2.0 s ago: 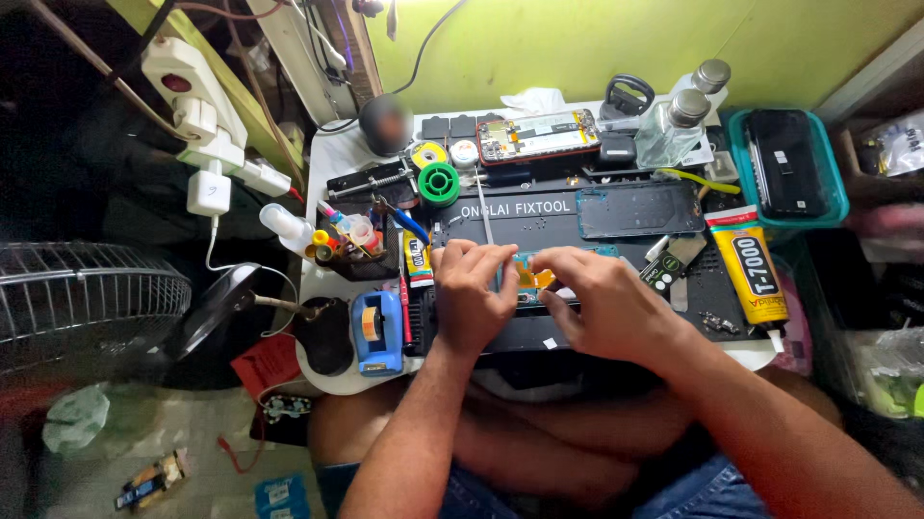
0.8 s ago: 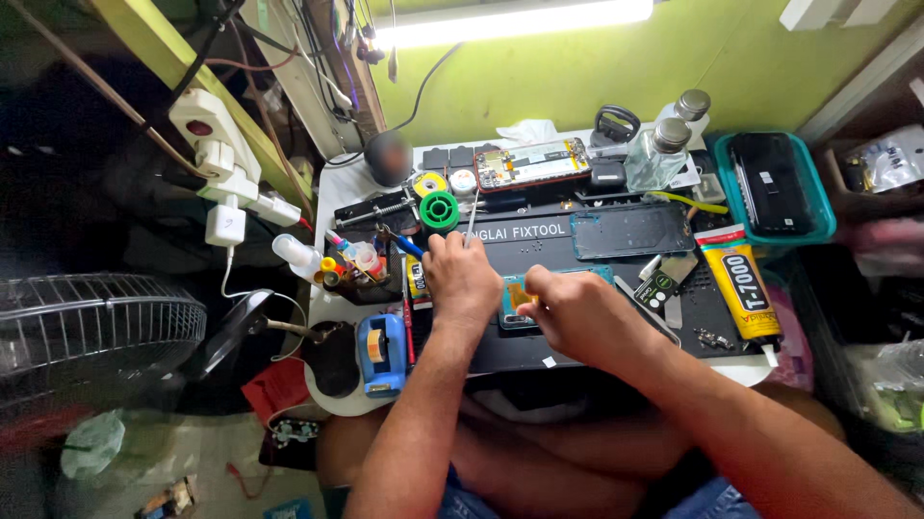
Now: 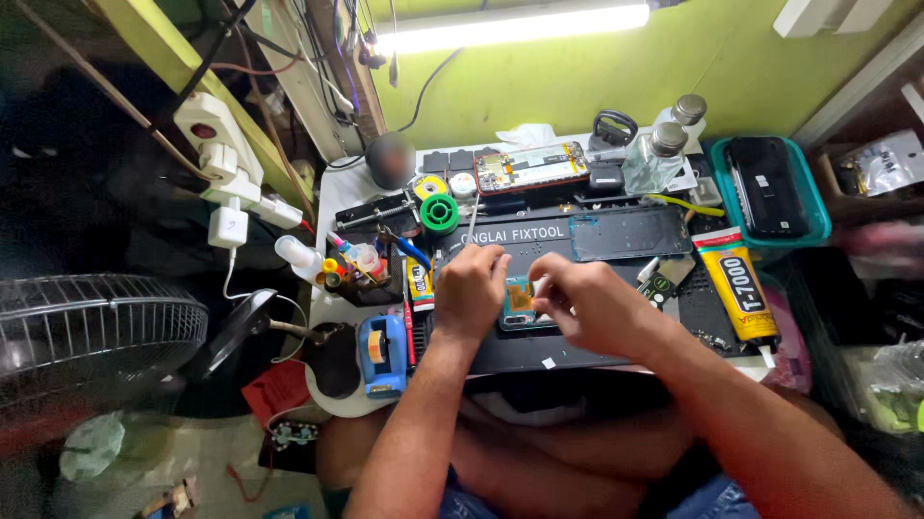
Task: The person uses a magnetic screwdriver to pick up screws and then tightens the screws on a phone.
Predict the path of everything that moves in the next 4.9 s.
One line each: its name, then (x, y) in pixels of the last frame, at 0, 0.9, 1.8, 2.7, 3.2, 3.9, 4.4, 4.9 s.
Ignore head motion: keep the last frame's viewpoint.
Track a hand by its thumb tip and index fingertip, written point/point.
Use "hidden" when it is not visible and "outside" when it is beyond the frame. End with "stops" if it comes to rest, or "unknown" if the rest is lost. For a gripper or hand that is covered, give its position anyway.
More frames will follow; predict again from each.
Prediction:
slim dark precision screwdriver: (543, 284) (567, 232) (573, 236) (575, 237) (576, 238) (530, 247) (520, 248) (507, 257)
left hand: (506, 257)/(504, 253) (515, 265)/(514, 240) (529, 269)/(527, 266) (528, 275)/(525, 270) (528, 273)/(528, 265) (474, 272)/(478, 258) (478, 278)/(480, 264) (478, 278)/(478, 267)
right hand: (541, 307)/(534, 285) (556, 227)/(566, 208) (560, 235)/(568, 215) (561, 241)/(570, 220) (559, 245)/(568, 221) (518, 259)/(515, 233) (510, 260)/(504, 231) (500, 264)/(494, 245)

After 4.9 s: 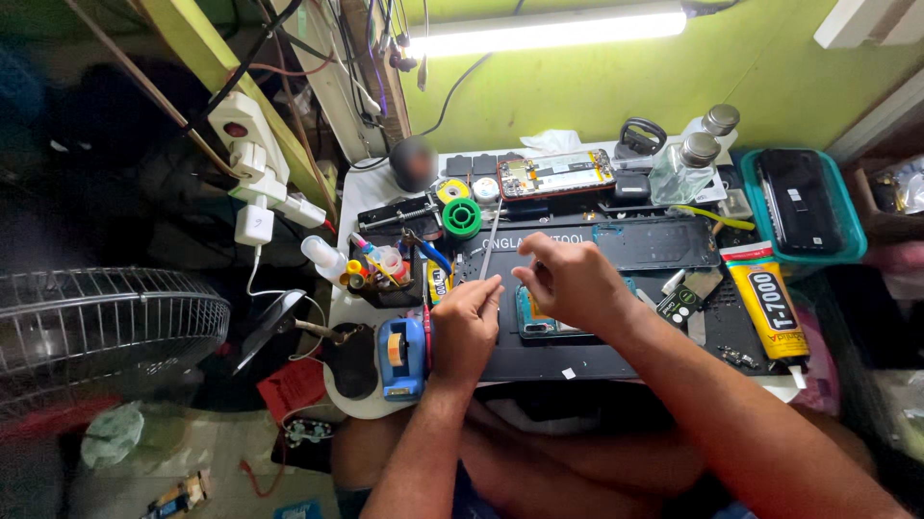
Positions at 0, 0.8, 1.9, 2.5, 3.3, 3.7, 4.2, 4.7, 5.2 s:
slim dark precision screwdriver: (531, 265) (525, 262) (526, 265) (533, 262) (559, 264) (559, 266) (563, 269) (549, 298) (539, 302)
left hand: (501, 286)/(502, 274) (491, 281)/(498, 269) (502, 295)/(504, 287) (511, 297)/(506, 287) (513, 298)/(500, 282) (514, 299)/(501, 284) (536, 322)/(520, 287) (510, 322)/(509, 284) (513, 319)/(509, 282)
right hand: (524, 272)/(519, 252) (515, 265)/(522, 252) (513, 276)/(515, 252) (522, 271)/(521, 250) (547, 264)/(553, 240) (543, 267)/(550, 245) (545, 278)/(551, 253) (541, 317)/(530, 285) (535, 318)/(523, 291)

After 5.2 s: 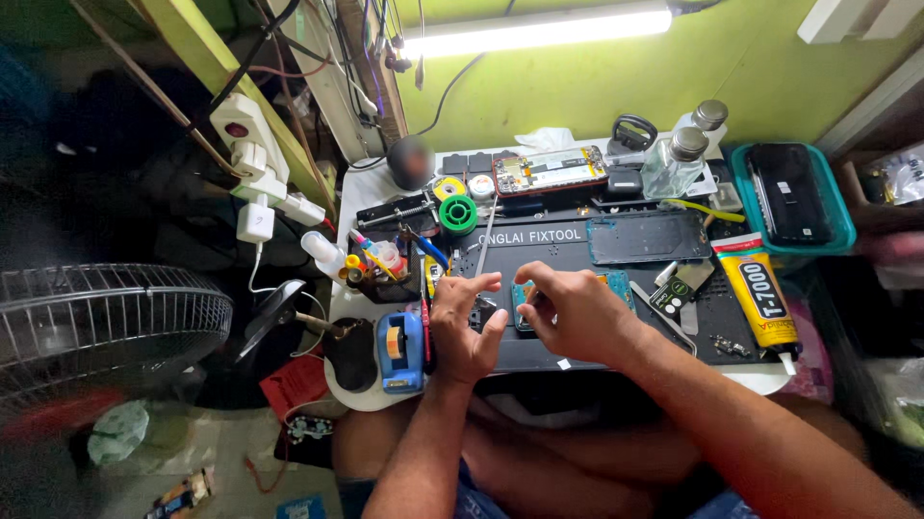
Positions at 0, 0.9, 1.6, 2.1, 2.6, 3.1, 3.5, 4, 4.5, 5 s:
slim dark precision screwdriver: (531, 296) (519, 301) (554, 255) (582, 220) (595, 211) (576, 234) (560, 251) (561, 252) (563, 257) (572, 263)
left hand: (505, 311)/(501, 276) (481, 296)/(493, 274) (485, 290)/(496, 276) (485, 290)/(495, 275) (492, 290)/(500, 276) (509, 289)/(507, 266) (519, 291)/(517, 282) (521, 292)/(516, 285) (528, 300)/(522, 283) (508, 303)/(513, 276)
right hand: (528, 311)/(515, 285) (515, 308)/(512, 292) (513, 306)/(509, 297) (564, 228)/(574, 204) (579, 215)/(590, 195) (563, 230)/(569, 210) (542, 252)/(546, 226) (540, 254)/(544, 227) (543, 265)/(543, 234) (562, 273)/(556, 242)

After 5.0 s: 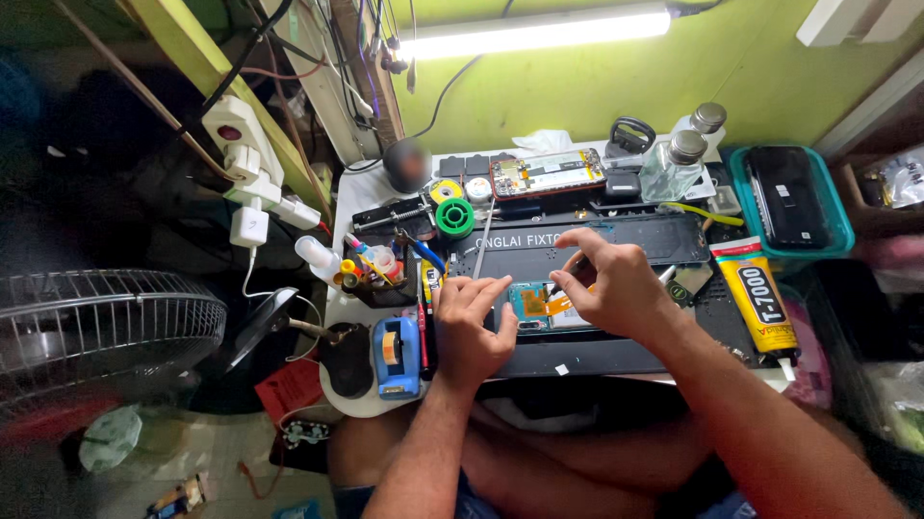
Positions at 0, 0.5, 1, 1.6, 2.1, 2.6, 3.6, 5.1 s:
slim dark precision screwdriver: (570, 267) (561, 274) (556, 279) (547, 284) (551, 278) (553, 280) hidden (572, 264)
left hand: (506, 308)/(511, 280) (506, 307)/(513, 283) (529, 316)/(536, 305) (532, 315)/(534, 305) (530, 316)/(532, 305) (523, 314)/(530, 298) (509, 288)/(512, 248) (536, 299)/(531, 291)
right hand: (560, 277)/(555, 246) (554, 284)/(543, 254) (542, 286)/(536, 258) (542, 283)/(536, 263) (536, 290)/(527, 253) (530, 289)/(537, 264) (551, 284)/(551, 263) (559, 271)/(560, 245)

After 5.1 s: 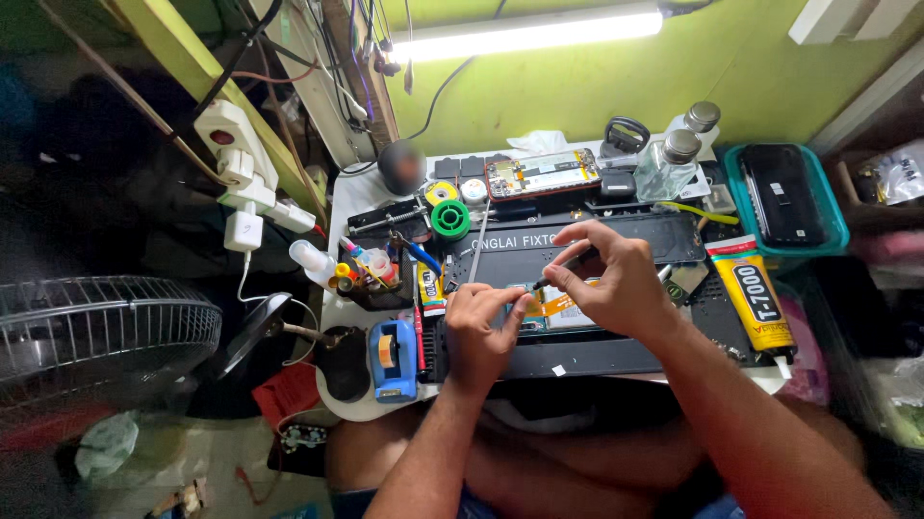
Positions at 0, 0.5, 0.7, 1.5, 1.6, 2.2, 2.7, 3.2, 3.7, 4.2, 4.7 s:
left hand: (530, 299)/(526, 291) (530, 299)/(523, 293) (528, 300)/(524, 294) (527, 301)/(523, 298) (527, 300)/(523, 299) (528, 299)/(524, 298) (528, 300)/(524, 297) (528, 300)/(524, 299) (528, 302)/(526, 300) (529, 327)/(520, 273) (467, 297)/(473, 273)
right hand: (553, 271)/(553, 245) (549, 280)/(548, 248) (546, 283)/(544, 252) (545, 282)/(545, 254) (545, 283)/(545, 252) (546, 286)/(545, 253) (546, 285)/(545, 253) (546, 282)/(548, 252) (541, 285)/(544, 256) (556, 281)/(562, 256) (545, 272)/(550, 250)

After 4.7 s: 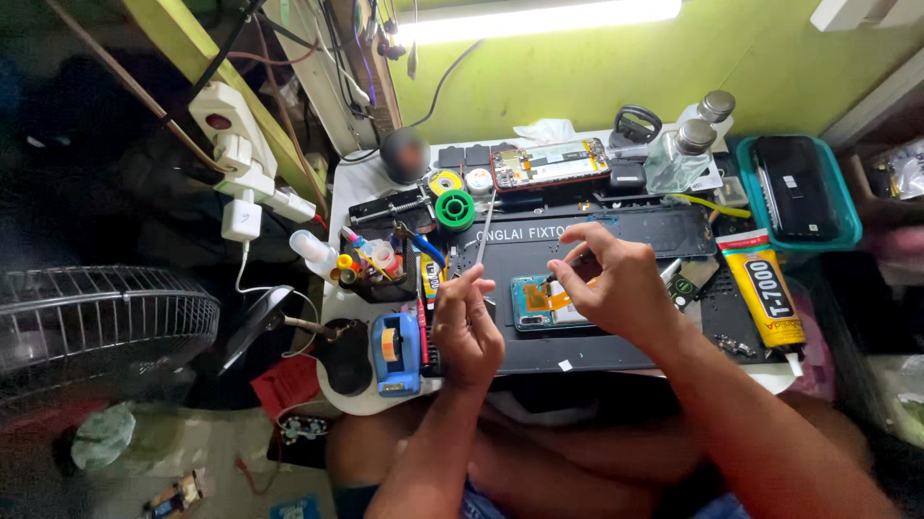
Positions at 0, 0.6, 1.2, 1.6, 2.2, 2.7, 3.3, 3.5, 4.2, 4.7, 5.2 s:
slim dark precision screwdriver: (572, 259) (593, 269) (644, 289) (692, 265) (667, 254) (641, 266) (643, 262) (646, 261) (637, 258) stops
left hand: (474, 291)/(481, 266) (481, 297)/(472, 266) (507, 305)/(519, 277) (546, 322)/(556, 283) (547, 330)/(554, 277) (548, 329)/(554, 278) (549, 329)/(550, 278) (549, 328)/(550, 277) (550, 329)/(549, 278) (551, 325)/(551, 276) (552, 305)/(553, 269)
right hand: (554, 266)/(560, 243) (573, 279)/(580, 253) (626, 295)/(630, 269) (672, 264)/(688, 244) (645, 258)/(658, 237) (635, 272)/(628, 250) (637, 270)/(627, 246) (639, 270)/(629, 247) (632, 263)/(629, 252) (621, 266)/(621, 240) (628, 266)/(635, 246)

